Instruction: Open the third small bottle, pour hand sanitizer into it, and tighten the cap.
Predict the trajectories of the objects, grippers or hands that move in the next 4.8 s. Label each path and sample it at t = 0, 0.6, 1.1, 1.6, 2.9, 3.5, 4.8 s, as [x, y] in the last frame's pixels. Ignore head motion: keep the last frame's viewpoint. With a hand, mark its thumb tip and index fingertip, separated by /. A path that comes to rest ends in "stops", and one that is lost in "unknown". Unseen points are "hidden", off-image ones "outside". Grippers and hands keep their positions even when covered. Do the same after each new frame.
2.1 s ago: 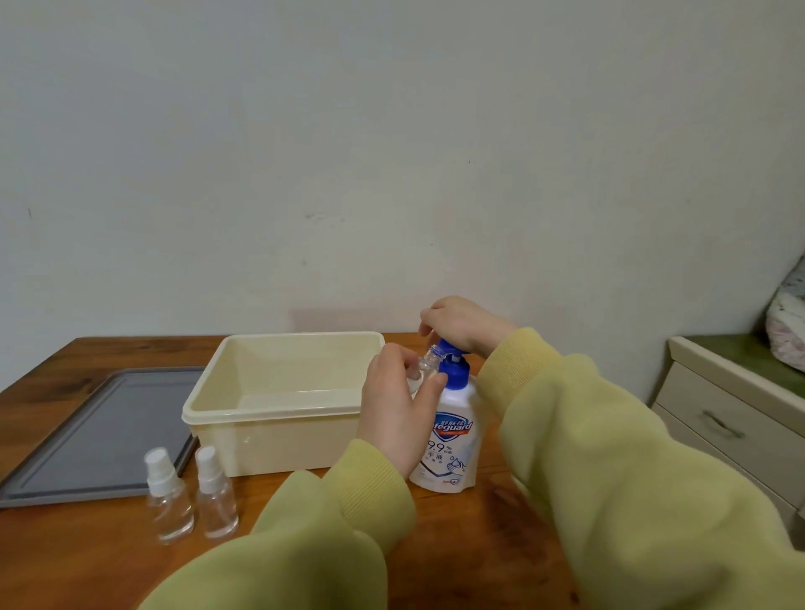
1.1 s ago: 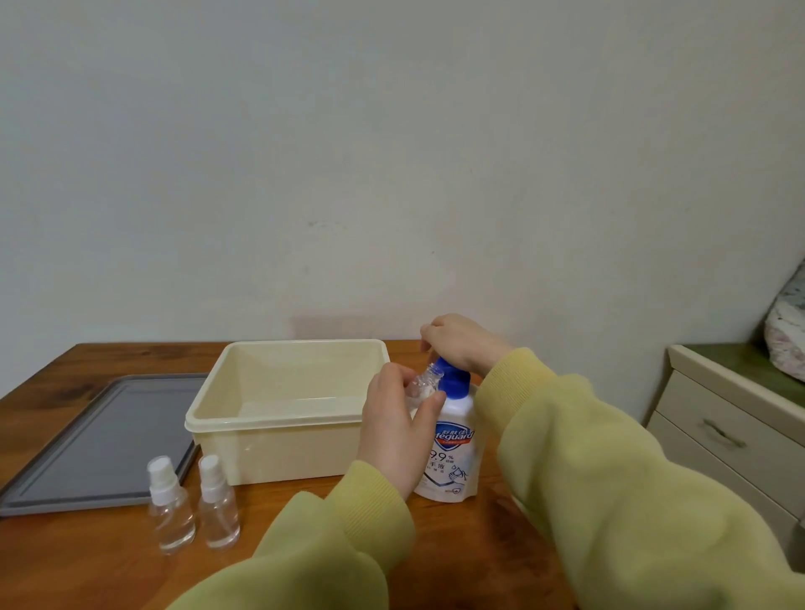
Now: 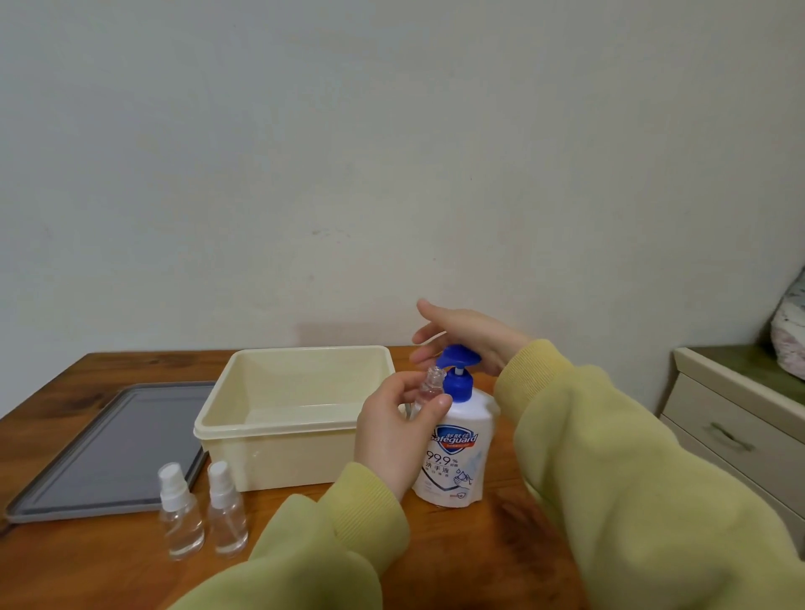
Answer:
small clear spray bottle: [425, 395] [412, 400] [364, 432] [297, 481] [286, 471] [297, 447] [319, 429]
white spray cap with tube: hidden hidden [352, 557] [352, 557] [308, 328] [301, 391] [306, 383]
left hand: [448, 388]/[436, 372] [433, 398]/[424, 372] [396, 434]/[382, 405] [327, 487]/[312, 447] [324, 478]/[301, 439] [328, 455]/[325, 419] [343, 424]/[343, 399]
right hand: [413, 302]/[415, 343] [434, 298]/[432, 327] [435, 287]/[439, 319] [357, 418]/[365, 437] [316, 311]/[322, 336] [311, 383]/[303, 384] [309, 380]/[303, 341]

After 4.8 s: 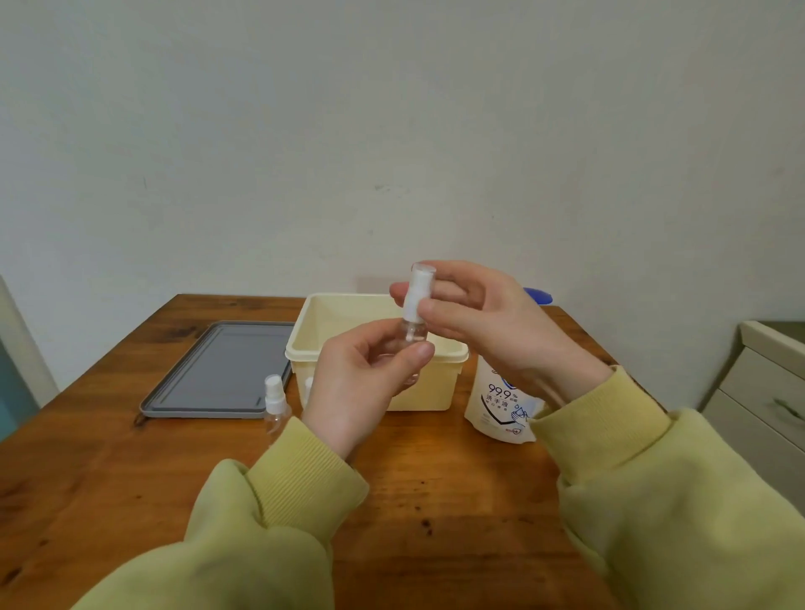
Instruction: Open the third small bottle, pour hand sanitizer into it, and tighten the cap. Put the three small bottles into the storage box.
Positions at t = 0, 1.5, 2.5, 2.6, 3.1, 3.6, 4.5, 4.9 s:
small clear spray bottle: [413, 345] [428, 355] [404, 347] [412, 349] [416, 343] [424, 298] [429, 336] [428, 334]
white spray cap with tube: [418, 294] [429, 308] [395, 303] [407, 305] [413, 289] [427, 267] [431, 314] [430, 311]
left hand: [433, 342]/[434, 321] [444, 370]/[452, 349] [423, 340]/[428, 329] [431, 346]/[439, 334] [426, 294]/[421, 293] [433, 277]/[428, 267] [433, 322]/[427, 311] [432, 317]/[424, 305]
right hand: [407, 300]/[402, 267] [410, 319]/[401, 299] [418, 378]/[411, 331] [411, 385]/[406, 344] [418, 377]/[409, 347] [412, 379]/[407, 341] [417, 381]/[410, 356] [418, 380]/[411, 353]

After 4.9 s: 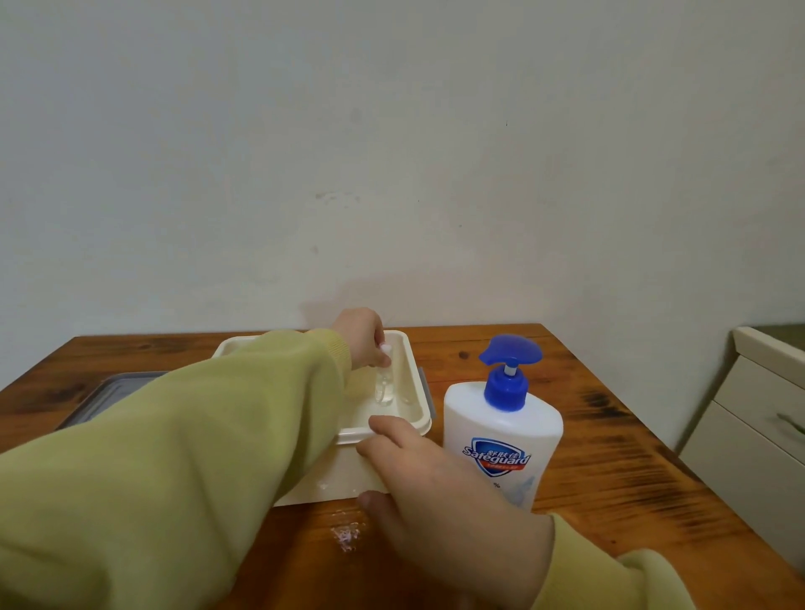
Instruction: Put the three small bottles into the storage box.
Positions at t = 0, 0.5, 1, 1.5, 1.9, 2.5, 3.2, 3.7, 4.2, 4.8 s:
small clear spray bottle: outside outside outside outside outside [177, 356] [354, 379] [360, 378] stops
left hand: [387, 359]/[379, 343] [368, 330]/[367, 326] [225, 369]/[236, 366] [142, 529]/[161, 466] [140, 528]/[154, 492] [231, 302]/[229, 284] [360, 359]/[360, 349] [362, 359]/[363, 341] [354, 335]/[355, 308] [259, 411]/[261, 386]
right hand: [355, 482]/[350, 431] [348, 482]/[349, 430] [340, 485]/[343, 431] [339, 487]/[347, 427] [341, 487]/[347, 425] [337, 488]/[343, 441] [354, 488]/[346, 437] [355, 486]/[345, 439] [351, 489]/[346, 440] [328, 493]/[339, 446]

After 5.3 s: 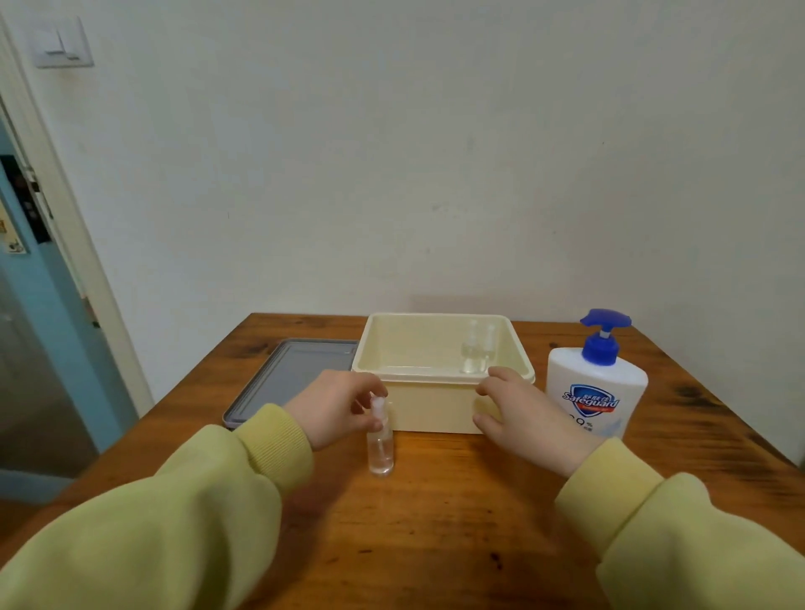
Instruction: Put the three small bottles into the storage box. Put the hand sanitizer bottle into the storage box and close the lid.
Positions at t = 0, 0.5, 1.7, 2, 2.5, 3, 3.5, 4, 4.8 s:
small clear spray bottle: [380, 440] [389, 436] [454, 349] [455, 349] [453, 338] stops
white hand sanitizer bottle with blue pump: [592, 397] [592, 397] [592, 397] [592, 397] [592, 397] [592, 405] [591, 406] [620, 362] [495, 262]
left hand: [385, 420]/[389, 393] [393, 411]/[393, 388] [456, 333]/[456, 317] [455, 334]/[457, 318] [479, 299]/[478, 294] [599, 405]/[598, 326] [598, 406]/[599, 348] [641, 358]/[622, 298] [522, 244]/[492, 201]
right hand: [470, 408]/[473, 391] [470, 406]/[471, 383] [471, 409]/[470, 387] [472, 409]/[471, 385] [486, 399]/[478, 371] [619, 402]/[634, 388] [609, 407]/[620, 375] [628, 370]/[644, 330] [501, 292]/[510, 277]

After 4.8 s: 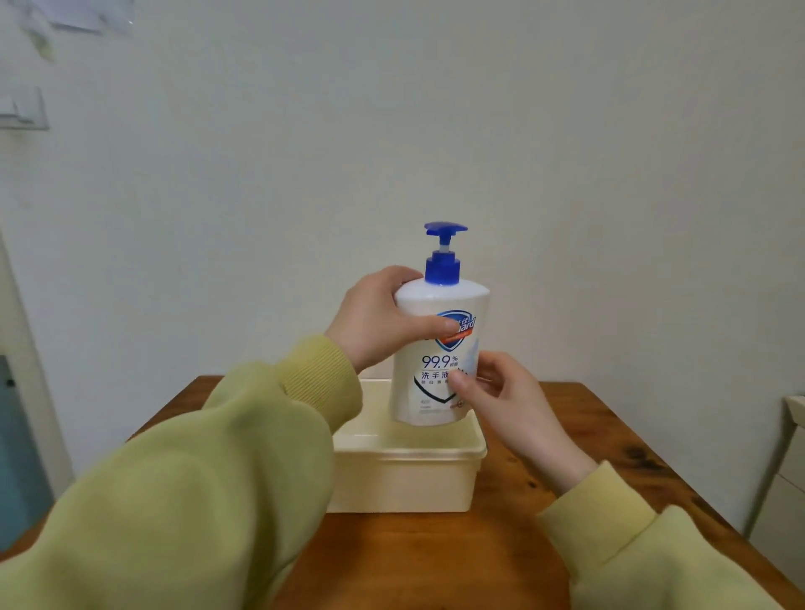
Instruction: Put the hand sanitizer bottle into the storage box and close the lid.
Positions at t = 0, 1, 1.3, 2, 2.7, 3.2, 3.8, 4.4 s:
white hand sanitizer bottle with blue pump: [439, 342] [402, 378] [392, 406] [389, 439] stops
left hand: [463, 327]/[435, 284] [328, 364]/[332, 360] [316, 424]/[323, 398] [309, 419]/[322, 397] [309, 416]/[321, 397] [308, 418]/[320, 397] [234, 491]/[239, 485] [217, 502]/[231, 485]
right hand: [447, 370]/[456, 353] [396, 415]/[402, 360] [403, 447]/[389, 400] [406, 460]/[394, 430] [405, 453]/[398, 438] [406, 430]/[405, 412] [396, 463]/[391, 426] [397, 469]/[392, 430]

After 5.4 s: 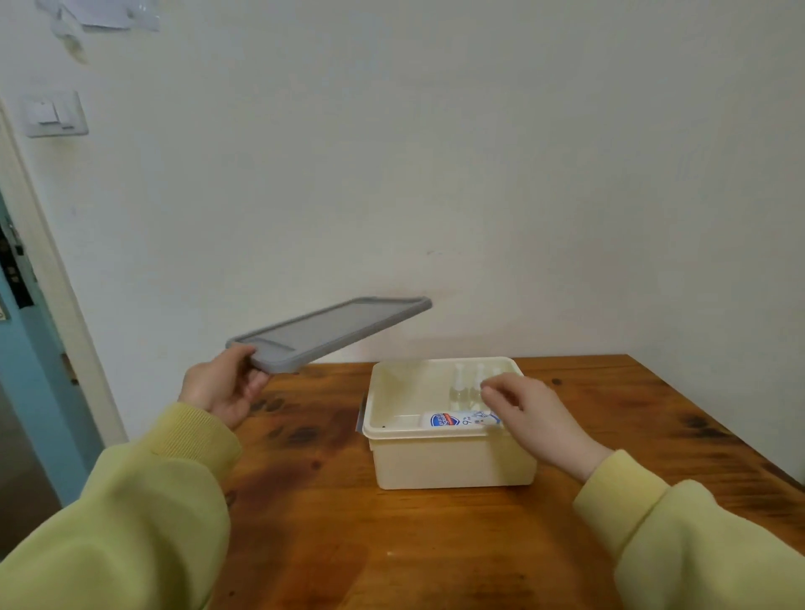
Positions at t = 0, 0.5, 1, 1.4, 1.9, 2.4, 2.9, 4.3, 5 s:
gray storage box lid: [331, 330] [422, 350] [447, 366] [451, 380] [452, 389] stops
left hand: [254, 345]/[255, 353] [335, 339]/[342, 348] [371, 371]/[366, 367] [378, 386]/[377, 385] [378, 395]/[383, 399] [416, 386]/[408, 371] [437, 395]/[435, 376] [384, 402]/[375, 403] [377, 396]/[368, 392]
right hand: [483, 385]/[476, 388] [505, 329]/[508, 352] [518, 353]/[520, 366] [522, 368]/[528, 388] [524, 376]/[530, 395] [500, 376]/[494, 363] [459, 387]/[465, 373] [388, 398]/[398, 385] [400, 397]/[404, 394]

